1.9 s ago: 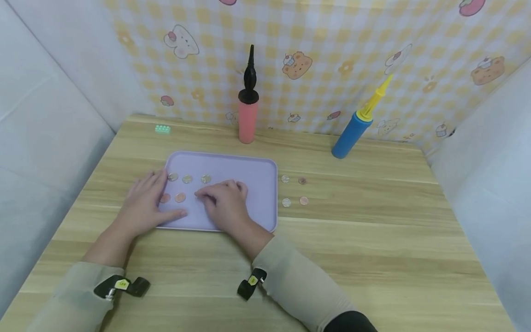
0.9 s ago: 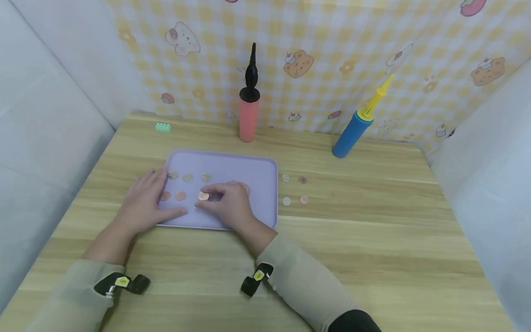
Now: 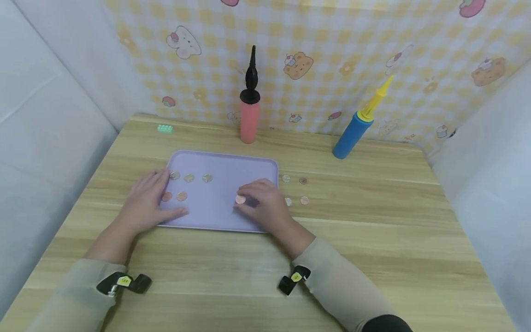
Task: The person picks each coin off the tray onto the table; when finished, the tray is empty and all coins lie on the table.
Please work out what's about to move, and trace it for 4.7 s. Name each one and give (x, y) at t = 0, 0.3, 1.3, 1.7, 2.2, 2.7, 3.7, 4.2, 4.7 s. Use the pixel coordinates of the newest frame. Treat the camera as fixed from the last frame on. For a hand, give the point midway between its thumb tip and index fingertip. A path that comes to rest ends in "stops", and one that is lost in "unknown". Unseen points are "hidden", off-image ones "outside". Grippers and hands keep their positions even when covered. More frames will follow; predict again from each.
copper coin: (240, 199) (255, 195) (318, 181) (325, 180) (317, 185) (318, 182) hidden hidden hidden
right hand: (232, 201) (249, 196) (313, 181) (320, 180) (316, 183) (316, 181) (318, 180) (319, 177) (300, 176)

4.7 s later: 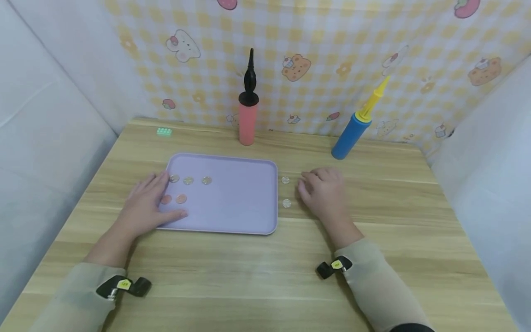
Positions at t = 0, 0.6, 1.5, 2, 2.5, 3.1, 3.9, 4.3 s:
right hand: (300, 177) (275, 182) (205, 189) (189, 187) (198, 185) (199, 188) (197, 181) (198, 179)

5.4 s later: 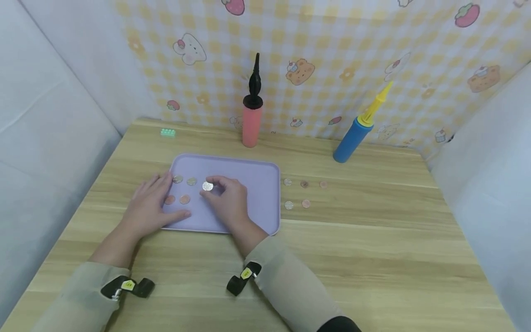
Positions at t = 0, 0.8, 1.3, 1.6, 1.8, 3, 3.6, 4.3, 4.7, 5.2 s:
silver coin: (207, 186) (235, 200) (279, 204) (300, 204) (317, 203) (323, 204) hidden hidden (325, 204) (325, 204)
right hand: (199, 186) (228, 201) (271, 206) (294, 206) (310, 206) (321, 207) (321, 206) (287, 201) (250, 199) (216, 205)

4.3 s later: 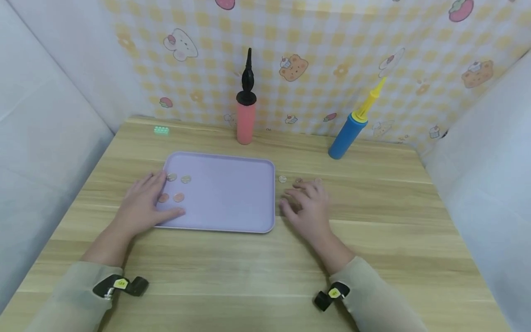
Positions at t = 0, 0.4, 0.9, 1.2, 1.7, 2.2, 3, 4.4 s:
copper coin: (178, 197) (178, 197) (178, 197) (178, 197) (178, 198) (183, 201) (179, 197) (196, 184)
right hand: (281, 198) (244, 197) (209, 203) (184, 198) (173, 201) (175, 202) (173, 197) (189, 181)

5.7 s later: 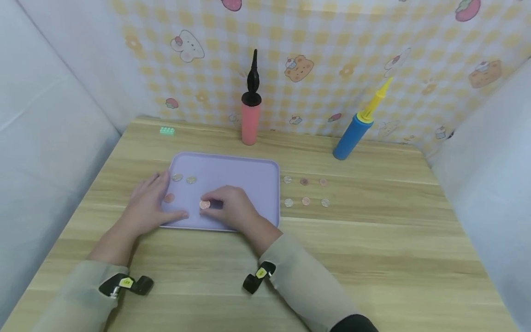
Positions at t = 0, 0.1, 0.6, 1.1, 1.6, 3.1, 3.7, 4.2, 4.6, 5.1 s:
copper coin: (204, 205) (207, 208) (236, 197) (270, 185) (310, 180) (342, 184) stops
right hand: (196, 208) (199, 209) (228, 197) (263, 186) (305, 179) (341, 183) (343, 181) (333, 173) (274, 172) (224, 182)

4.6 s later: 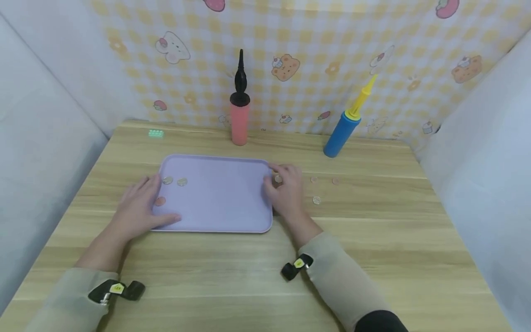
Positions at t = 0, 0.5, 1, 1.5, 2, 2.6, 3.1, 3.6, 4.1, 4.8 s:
silver coin: (182, 182) (182, 182) (182, 182) (183, 186) (184, 191) (190, 192) (185, 192) (182, 190) (184, 187) (184, 195)
right hand: (264, 171) (214, 183) (175, 188) (172, 191) (177, 191) (180, 193) (176, 194) (172, 192) (174, 187) (175, 198)

